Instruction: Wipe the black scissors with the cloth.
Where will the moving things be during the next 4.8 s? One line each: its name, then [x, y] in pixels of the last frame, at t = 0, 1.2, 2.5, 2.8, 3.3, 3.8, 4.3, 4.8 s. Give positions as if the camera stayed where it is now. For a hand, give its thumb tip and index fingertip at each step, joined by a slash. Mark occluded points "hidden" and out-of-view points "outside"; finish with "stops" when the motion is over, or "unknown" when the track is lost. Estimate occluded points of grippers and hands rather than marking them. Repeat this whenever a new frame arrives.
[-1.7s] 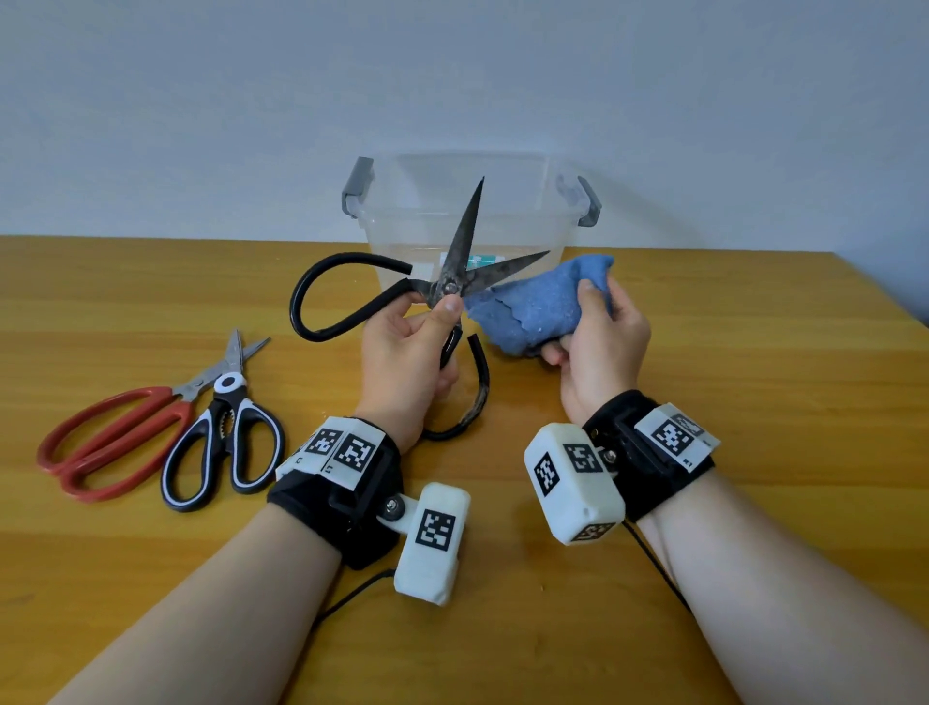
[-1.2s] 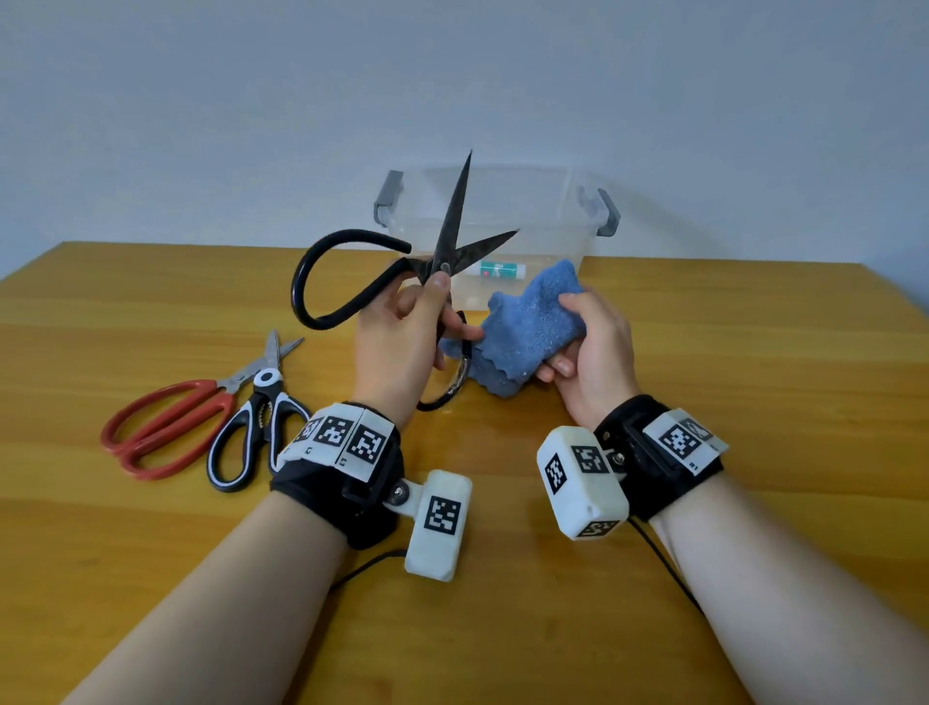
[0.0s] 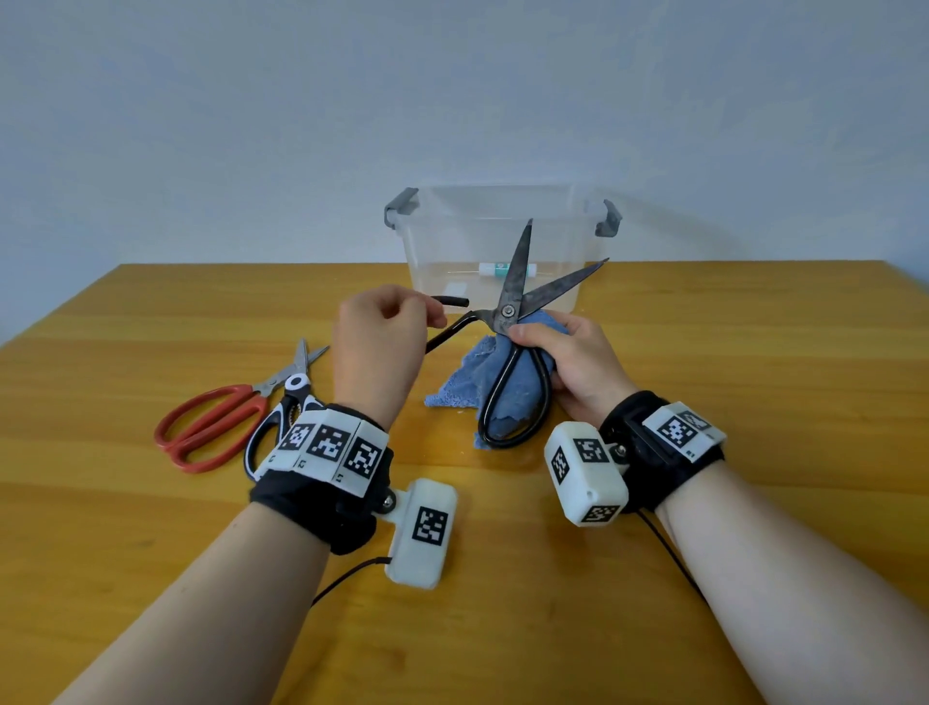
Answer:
large black scissors: [505, 314] [495, 330] [523, 294] [518, 295] [493, 274] [498, 299] stops
blue cloth: [496, 371] [507, 386] [521, 356] [507, 367] [539, 316] [562, 311] [551, 338] [570, 314]
left hand: [410, 312]/[443, 316] [462, 352]/[482, 364] [500, 285]/[506, 326] [509, 264]/[491, 321] [489, 275]/[492, 313] [502, 292]/[496, 320] [502, 300]/[506, 316] [498, 305]/[499, 301]
right hand: [506, 334]/[508, 334] [497, 347]/[502, 350] [520, 310]/[517, 316] [519, 321]/[526, 329] [559, 299]/[551, 301] [588, 274]/[580, 293] [560, 323]/[569, 326] [586, 295]/[589, 300]

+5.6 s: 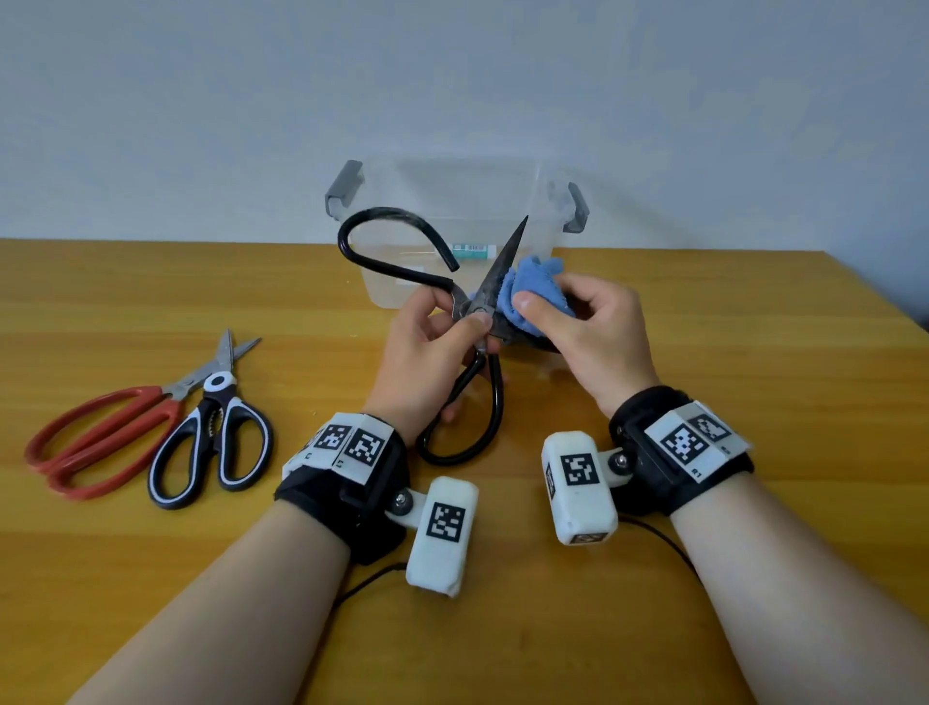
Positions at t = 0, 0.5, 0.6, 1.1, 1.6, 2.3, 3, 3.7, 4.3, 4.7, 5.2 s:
large black scissors: [475, 314] [476, 342] [476, 343] [477, 345] [491, 365] stops
blue cloth: [533, 294] [550, 312] [553, 323] [544, 311] [528, 347] [556, 333] [531, 343] [557, 321] [526, 338] stops
left hand: [483, 310]/[466, 316] [483, 339]/[463, 341] [486, 340]/[464, 346] [487, 341]/[465, 347] [503, 363]/[483, 365] stops
right hand: [522, 296]/[527, 311] [556, 316]/[572, 333] [558, 321]/[591, 342] [547, 311]/[551, 314] [509, 351]/[504, 336] [550, 313]/[549, 303] [513, 333]/[511, 320] [540, 310]/[550, 288] [499, 338]/[507, 334] [508, 329]/[519, 322] [494, 338]/[509, 339]

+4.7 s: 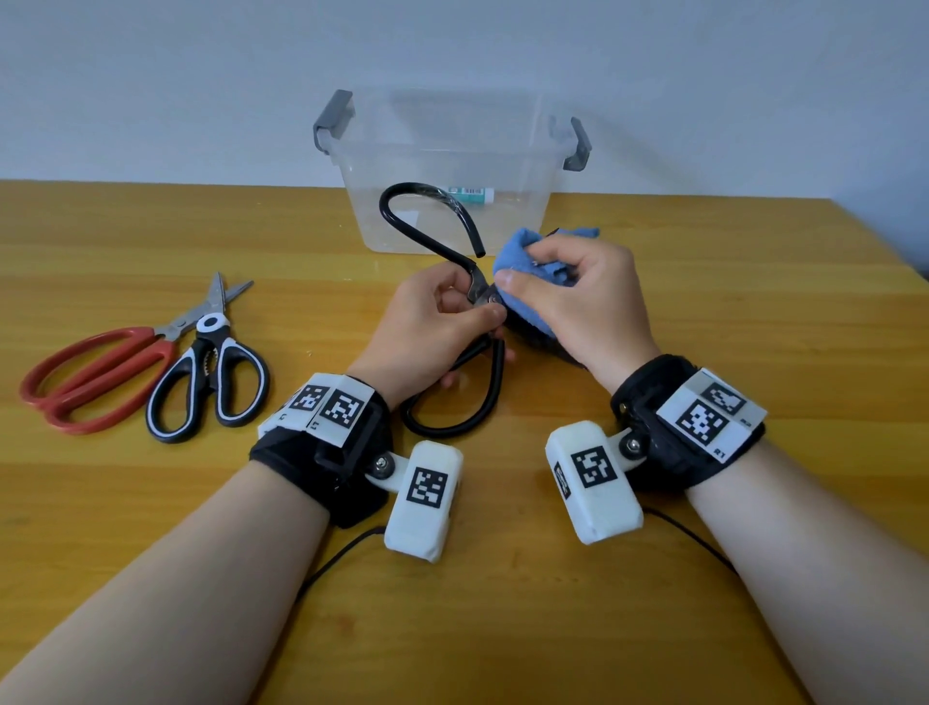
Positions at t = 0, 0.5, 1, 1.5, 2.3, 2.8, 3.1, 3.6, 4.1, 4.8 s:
blue cloth: [531, 273] [525, 273] [522, 276] [532, 266] [548, 262] [548, 271] [541, 284] [555, 276] [564, 264] [566, 277]
right hand: [505, 269]/[516, 262] [491, 278]/[506, 279] [493, 273]/[505, 273] [505, 262]/[529, 274] [532, 241]/[553, 248] [519, 248]/[549, 255] [509, 269]/[542, 271] [524, 250]/[547, 250] [522, 243]/[542, 234] [530, 248]/[552, 241]

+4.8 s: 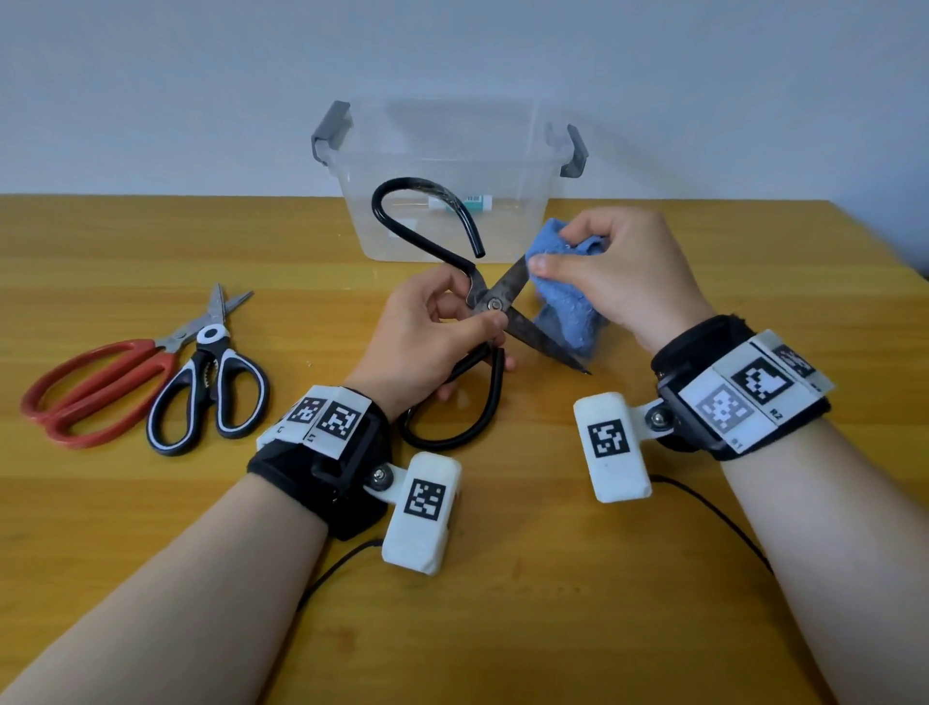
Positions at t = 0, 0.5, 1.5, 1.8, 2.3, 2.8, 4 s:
large black scissors: [491, 307] [491, 306] [494, 308] [492, 305] [483, 300] [484, 296] [472, 296]
blue cloth: [565, 283] [575, 272] [526, 311] [567, 273] [548, 277] [584, 211] [523, 298]
left hand: [503, 312]/[472, 301] [503, 312]/[476, 306] [507, 313]/[484, 307] [503, 308]/[477, 302] [493, 301]/[472, 304] [493, 299]/[469, 302] [486, 293]/[468, 301]
right hand: [528, 255]/[550, 248] [536, 244]/[559, 243] [476, 296]/[501, 288] [524, 241]/[554, 241] [503, 259]/[527, 250] [596, 195]/[582, 157] [490, 293]/[469, 266]

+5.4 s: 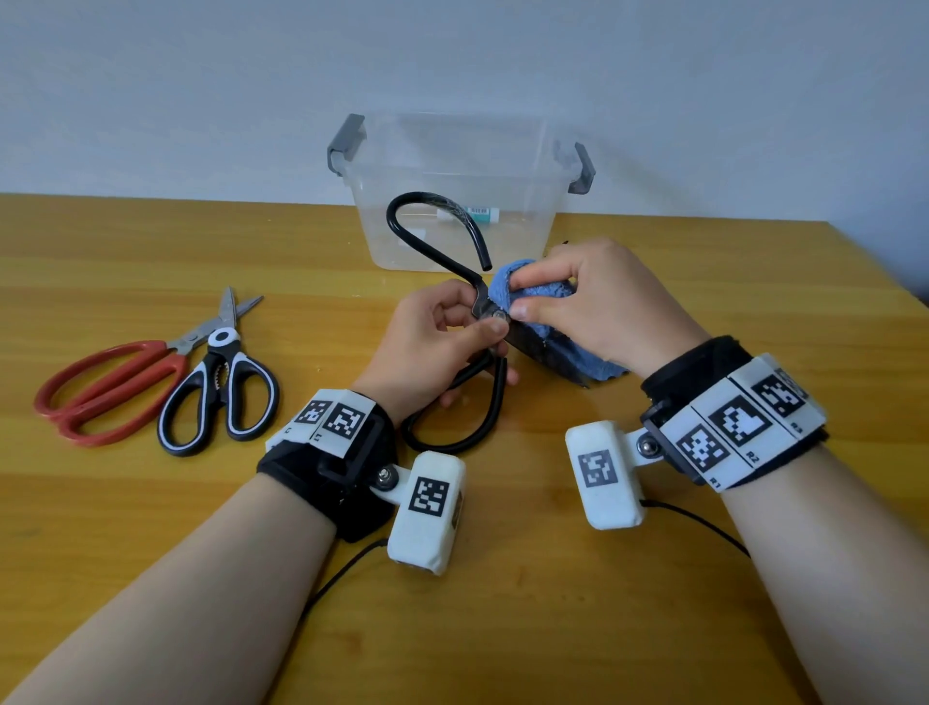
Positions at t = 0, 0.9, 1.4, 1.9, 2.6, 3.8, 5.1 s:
large black scissors: [493, 315] [487, 309] [497, 317] [472, 297] [482, 311] [482, 313] [464, 290]
blue cloth: [546, 315] [537, 309] [568, 301] [585, 284] [519, 310] [523, 316] [599, 331]
left hand: [503, 318]/[489, 322] [496, 308]/[481, 311] [504, 319]/[485, 325] [479, 291]/[469, 303] [486, 295]/[479, 321] [487, 296]/[476, 321] [464, 275]/[458, 295]
right hand: [510, 301]/[501, 276] [518, 285]/[490, 297] [553, 269]/[533, 262] [585, 254]/[556, 261] [500, 316]/[507, 320] [495, 317]/[508, 319] [606, 311]/[604, 321]

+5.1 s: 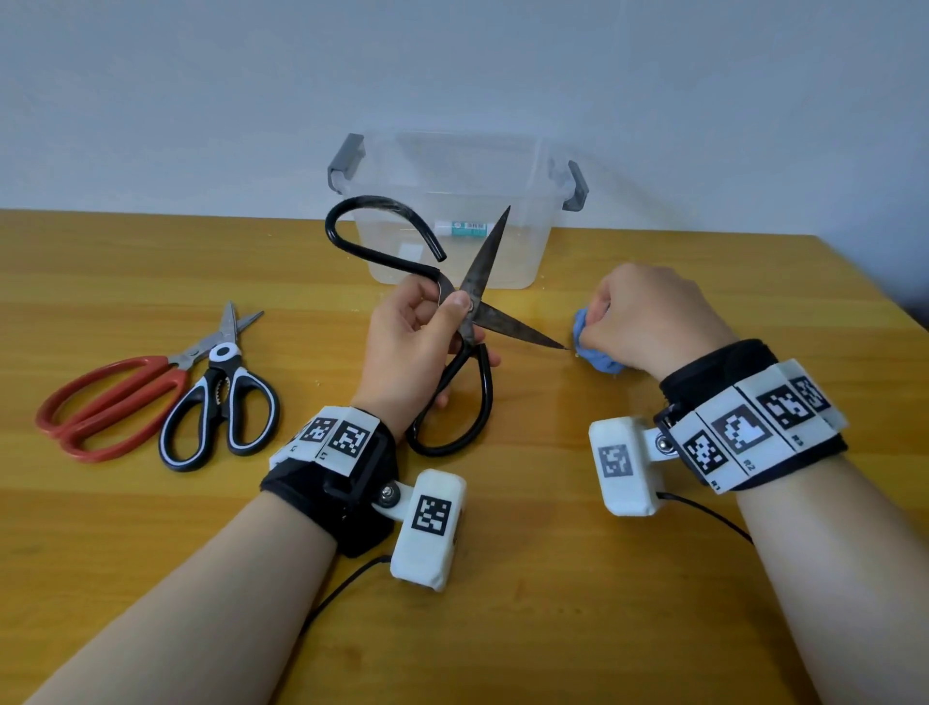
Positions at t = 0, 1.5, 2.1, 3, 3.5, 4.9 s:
large black scissors: [462, 305] [443, 286] [458, 298] [493, 325] stops
blue cloth: [594, 345] [559, 300] [593, 286] [558, 300] [558, 306] [553, 300]
left hand: [461, 291]/[455, 311] [447, 277]/[436, 292] [462, 290]/[451, 315] [501, 327]/[483, 335] stops
right hand: [601, 325]/[599, 334] [549, 263]/[582, 287] [575, 235]/[568, 238] [540, 280]/[534, 275] [533, 291]/[534, 290] [539, 285]/[534, 301]

